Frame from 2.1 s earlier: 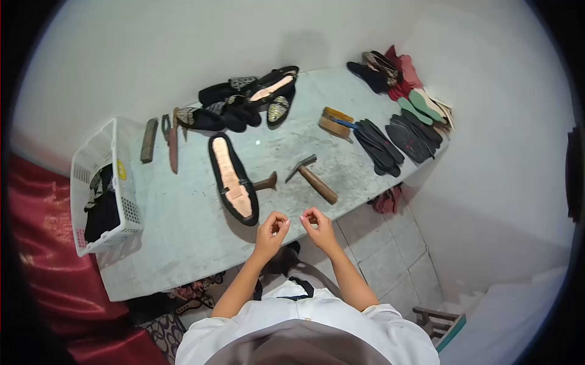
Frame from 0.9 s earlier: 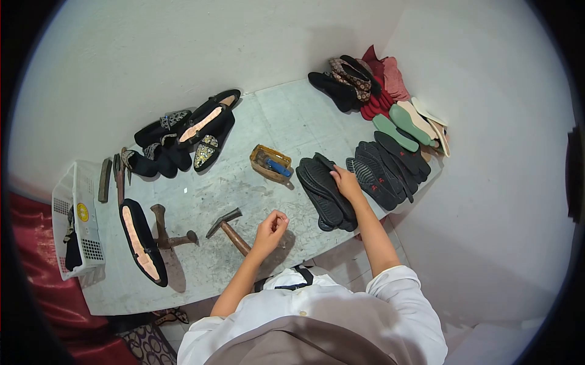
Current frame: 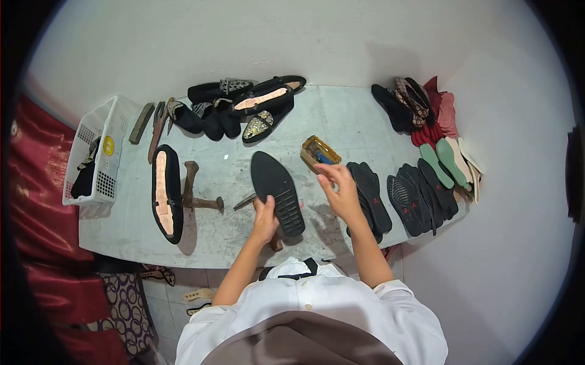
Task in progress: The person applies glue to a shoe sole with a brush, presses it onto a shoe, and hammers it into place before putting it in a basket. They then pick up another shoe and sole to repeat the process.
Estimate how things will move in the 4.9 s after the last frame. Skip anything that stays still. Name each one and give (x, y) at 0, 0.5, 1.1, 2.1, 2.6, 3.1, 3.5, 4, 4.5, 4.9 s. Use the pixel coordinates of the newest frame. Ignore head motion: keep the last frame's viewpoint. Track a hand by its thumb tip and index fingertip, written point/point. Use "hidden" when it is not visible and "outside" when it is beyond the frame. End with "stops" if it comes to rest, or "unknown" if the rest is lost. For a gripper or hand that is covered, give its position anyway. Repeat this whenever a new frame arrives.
black rubber shoe sole: (278, 193) (249, 191) (248, 192) (258, 191) (260, 192) (257, 191) (257, 189) stops
blue-handled glue brush: (323, 158) (320, 160) (334, 154) (263, 174) (275, 154) (264, 181) (281, 153) (268, 179) (258, 205) (258, 181)
left hand: (269, 195)/(275, 184) (218, 189)/(263, 184) (222, 190)/(263, 187) (229, 185)/(272, 186) (231, 186)/(273, 188) (225, 185)/(268, 186) (225, 183)/(270, 185) (228, 184)/(266, 184) (216, 182)/(257, 176) (216, 183)/(260, 176)
right hand: (318, 177)/(319, 166) (324, 175)/(325, 159) (332, 155)/(333, 149) (275, 194)/(266, 181) (284, 183)/(274, 167) (289, 196)/(270, 183) (293, 176)/(283, 158) (285, 202)/(276, 190) (276, 226)/(264, 205) (274, 219)/(260, 195)

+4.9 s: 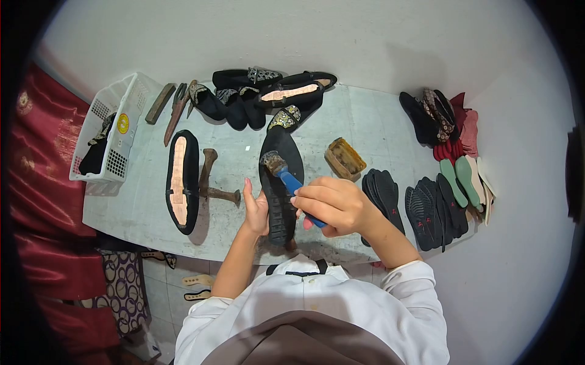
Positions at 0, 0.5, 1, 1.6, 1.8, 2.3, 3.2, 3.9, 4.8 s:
black rubber shoe sole: (280, 187) (283, 181) (278, 176) (281, 177) (280, 175) (278, 179) (278, 179) (270, 174) (276, 179)
blue-handled glue brush: (292, 184) (291, 201) (290, 201) (319, 147) (294, 189) (315, 146) (311, 172) (329, 178) (315, 193)
right hand: (308, 228)/(297, 203) (309, 233)/(296, 211) (308, 229)/(296, 216) (338, 178)/(326, 159) (322, 209)/(310, 195) (327, 169)/(325, 155) (335, 196)/(320, 183) (337, 201)/(338, 184) (337, 214)/(328, 198)

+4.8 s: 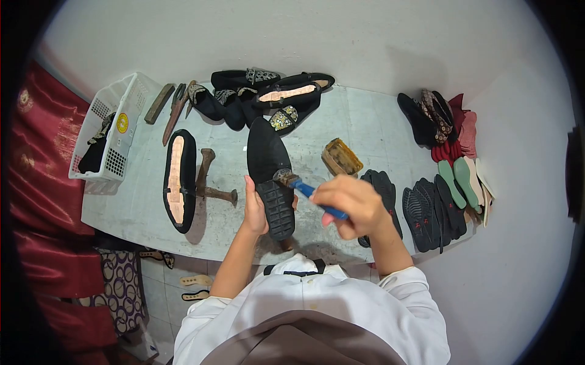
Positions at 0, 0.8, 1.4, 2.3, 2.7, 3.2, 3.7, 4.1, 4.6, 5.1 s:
black rubber shoe sole: (271, 178) (277, 183) (284, 188) (273, 180) (271, 181) (276, 182) (275, 180) (273, 179) (276, 187) (280, 183)
blue-handled glue brush: (308, 192) (313, 172) (323, 168) (308, 176) (329, 152) (309, 169) (291, 195) (297, 199) (314, 190) (309, 185)
right hand: (331, 212)/(321, 197) (337, 195)/(321, 181) (333, 195)/(332, 177) (319, 200)/(317, 185) (327, 184)/(333, 165) (326, 204)/(318, 189) (310, 223)/(300, 210) (318, 223)/(306, 211) (326, 211)/(319, 195) (325, 211)/(320, 194)

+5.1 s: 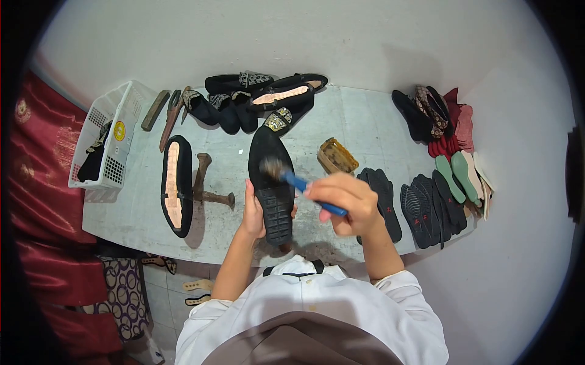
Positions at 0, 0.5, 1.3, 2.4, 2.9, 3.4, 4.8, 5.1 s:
black rubber shoe sole: (273, 184) (268, 180) (264, 172) (258, 165) (252, 163) (247, 163) (246, 169) (259, 173)
blue-handled glue brush: (300, 184) (290, 204) (284, 202) (288, 217) (295, 220) (295, 216) (294, 230) (299, 179)
left hand: (242, 179)/(288, 183) (239, 173)/(282, 174) (237, 163)/(278, 160) (230, 156)/(269, 147) (221, 157)/(260, 144) (214, 160)/(256, 145) (215, 163)/(259, 159) (223, 169)/(268, 160)
right hand: (317, 210)/(311, 193) (310, 224)/(295, 211) (305, 228)/(294, 215) (310, 242)/(297, 227) (312, 244)/(303, 231) (311, 244)/(305, 232) (311, 252)/(302, 242) (318, 209)/(308, 193)

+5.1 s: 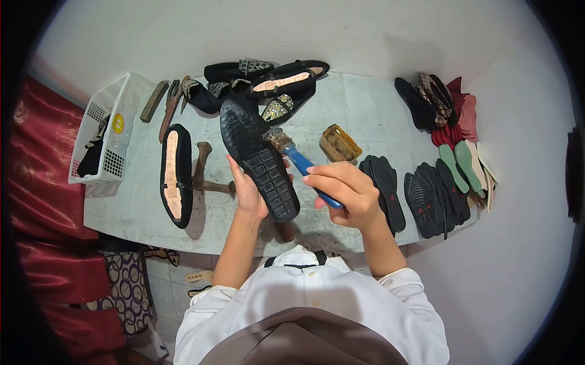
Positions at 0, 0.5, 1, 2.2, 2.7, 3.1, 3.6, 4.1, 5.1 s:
black rubber shoe sole: (260, 159) (260, 160) (251, 160) (256, 155) (254, 159) (253, 157) (240, 155) (247, 155) (252, 154)
blue-handled glue brush: (302, 164) (303, 194) (298, 185) (307, 174) (300, 171) (300, 175) (301, 203) (301, 189) (330, 186)
left hand: (222, 156)/(269, 146) (228, 160)/(269, 146) (220, 164)/(260, 145) (223, 160)/(260, 143) (218, 161)/(259, 146) (218, 162)/(262, 146) (204, 159)/(251, 146) (208, 154)/(252, 133) (215, 148)/(251, 127)
right hand: (322, 196)/(311, 178) (316, 221)/(307, 204) (298, 199)/(307, 183) (311, 180)/(316, 174) (302, 184)/(311, 174) (306, 185)/(313, 175) (307, 200)/(307, 198) (305, 196)/(310, 189) (353, 185)/(345, 181)

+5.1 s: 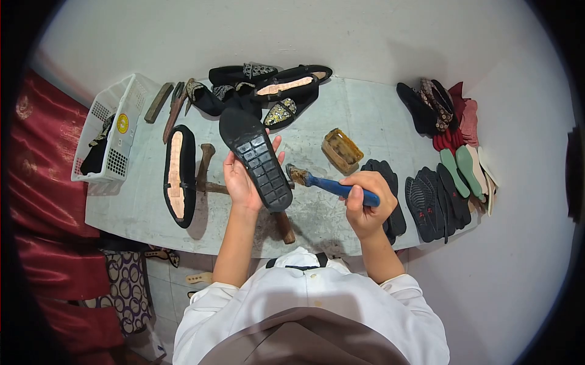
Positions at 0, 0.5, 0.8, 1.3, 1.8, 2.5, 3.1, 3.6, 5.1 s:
black rubber shoe sole: (255, 155) (249, 147) (250, 150) (245, 147) (238, 150) (244, 153) (262, 150) (261, 152) (250, 153)
blue-handled glue brush: (331, 186) (307, 198) (306, 193) (305, 200) (299, 221) (312, 208) (281, 166) (314, 191) (308, 189)
left hand: (219, 149)/(255, 129) (223, 150)/(255, 131) (224, 152)/(259, 139) (219, 152)/(256, 138) (213, 155)/(245, 137) (217, 155)/(252, 141) (238, 149)/(275, 136) (237, 152)/(272, 139) (225, 155)/(256, 140)
right hand: (354, 185)/(346, 182) (313, 197)/(313, 195) (315, 195)/(315, 193) (311, 202)/(310, 198) (308, 219)/(305, 218) (319, 209)/(321, 206) (293, 201)/(289, 185) (324, 220)/(326, 203) (328, 212)/(318, 198)

